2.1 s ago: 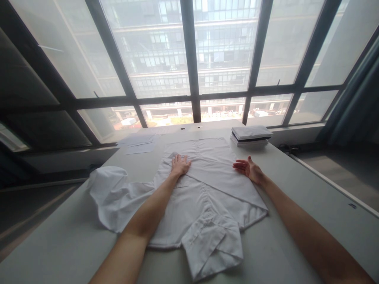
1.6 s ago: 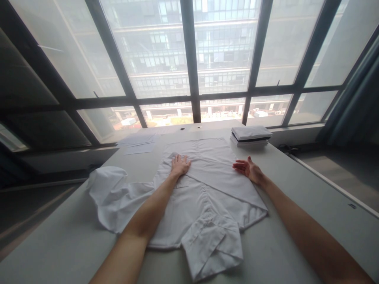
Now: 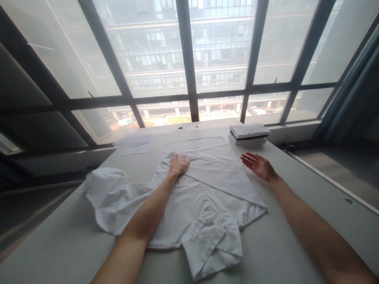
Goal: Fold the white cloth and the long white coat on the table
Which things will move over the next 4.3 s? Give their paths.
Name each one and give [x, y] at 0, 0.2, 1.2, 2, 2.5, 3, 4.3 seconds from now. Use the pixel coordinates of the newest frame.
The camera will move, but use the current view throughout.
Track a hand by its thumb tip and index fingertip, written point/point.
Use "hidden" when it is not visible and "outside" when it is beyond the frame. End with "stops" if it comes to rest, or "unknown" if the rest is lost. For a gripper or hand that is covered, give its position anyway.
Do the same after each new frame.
right hand: [254, 155]/[249, 154] [250, 162]/[242, 166] [242, 158]/[233, 159] [256, 152]/[245, 154] [239, 158]/[235, 152] [222, 176]/[217, 169] [222, 179]/[218, 172]

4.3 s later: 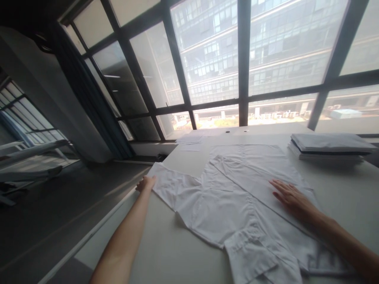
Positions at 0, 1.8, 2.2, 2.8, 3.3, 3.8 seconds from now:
long white coat: [240, 205] [239, 201] [239, 202] [244, 201] [244, 202] [249, 202]
left hand: [155, 175]/[148, 177] [183, 177]/[186, 175] [196, 183]/[201, 180] [205, 188]/[207, 179] [205, 191]/[209, 180] [214, 196]/[215, 184]
right hand: [274, 194]/[269, 184] [241, 166]/[241, 154] [264, 142]/[274, 134] [273, 153]/[276, 152] [276, 148]/[277, 146] [279, 162]/[284, 161]

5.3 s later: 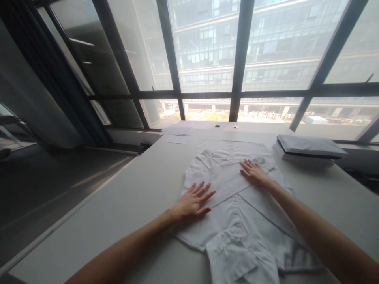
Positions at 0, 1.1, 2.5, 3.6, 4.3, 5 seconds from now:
long white coat: [233, 200] [233, 201] [232, 201] [234, 198] [232, 187] [231, 186]
left hand: [211, 211]/[215, 192] [185, 174]/[185, 174] [202, 190]/[204, 178] [203, 192]/[207, 182] [195, 197]/[201, 186] [202, 177]/[203, 168]
right hand: [241, 170]/[241, 162] [242, 170]/[241, 162] [250, 168]/[248, 160] [264, 193]/[263, 182] [262, 186]/[261, 178] [263, 187]/[262, 178]

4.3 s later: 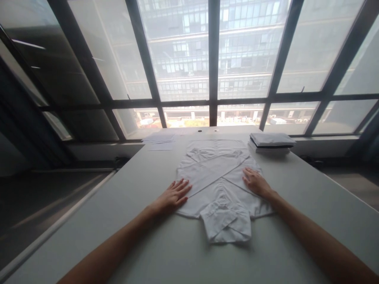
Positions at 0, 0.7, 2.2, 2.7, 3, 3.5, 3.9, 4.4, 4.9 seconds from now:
left hand: [188, 197]/[193, 186] [192, 178]/[192, 170] [202, 191]/[206, 181] [202, 190]/[206, 181] [198, 182]/[199, 175] stops
right hand: [244, 177]/[243, 170] [245, 178]/[243, 171] [254, 172]/[252, 163] [245, 180]/[242, 172] [245, 180]/[242, 172] unknown

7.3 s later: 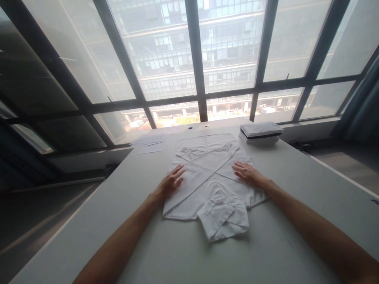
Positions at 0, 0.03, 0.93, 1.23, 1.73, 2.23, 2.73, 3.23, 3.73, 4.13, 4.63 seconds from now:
long white coat: [213, 178] [213, 178] [213, 178] [213, 178] [213, 178] [213, 171] stops
left hand: [181, 177]/[185, 169] [183, 179]/[187, 171] [196, 193]/[203, 186] [204, 208]/[213, 199] [203, 221]/[209, 213] [203, 199]/[195, 207] [202, 198]/[204, 191] [202, 194]/[207, 190] [213, 221]/[214, 192] [202, 195]/[207, 185] [209, 205]/[213, 190]

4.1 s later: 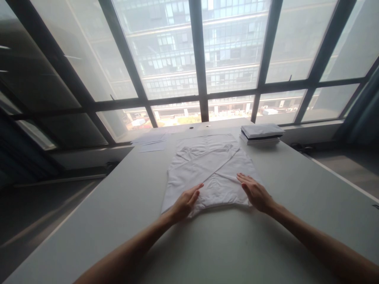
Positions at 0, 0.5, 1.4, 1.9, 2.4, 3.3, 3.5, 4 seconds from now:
left hand: [201, 195]/[206, 185] [207, 206]/[211, 191] [209, 212]/[211, 191] [185, 179]/[185, 173] [211, 219]/[220, 200] [213, 221]/[216, 194] [213, 217]/[214, 191] [217, 221]/[220, 195]
right hand: [239, 186]/[233, 177] [230, 213]/[220, 196] [240, 186]/[237, 186] [233, 207]/[226, 204] [238, 206]/[230, 206] [228, 213]/[221, 191] [228, 210]/[223, 189] [224, 218]/[215, 195]

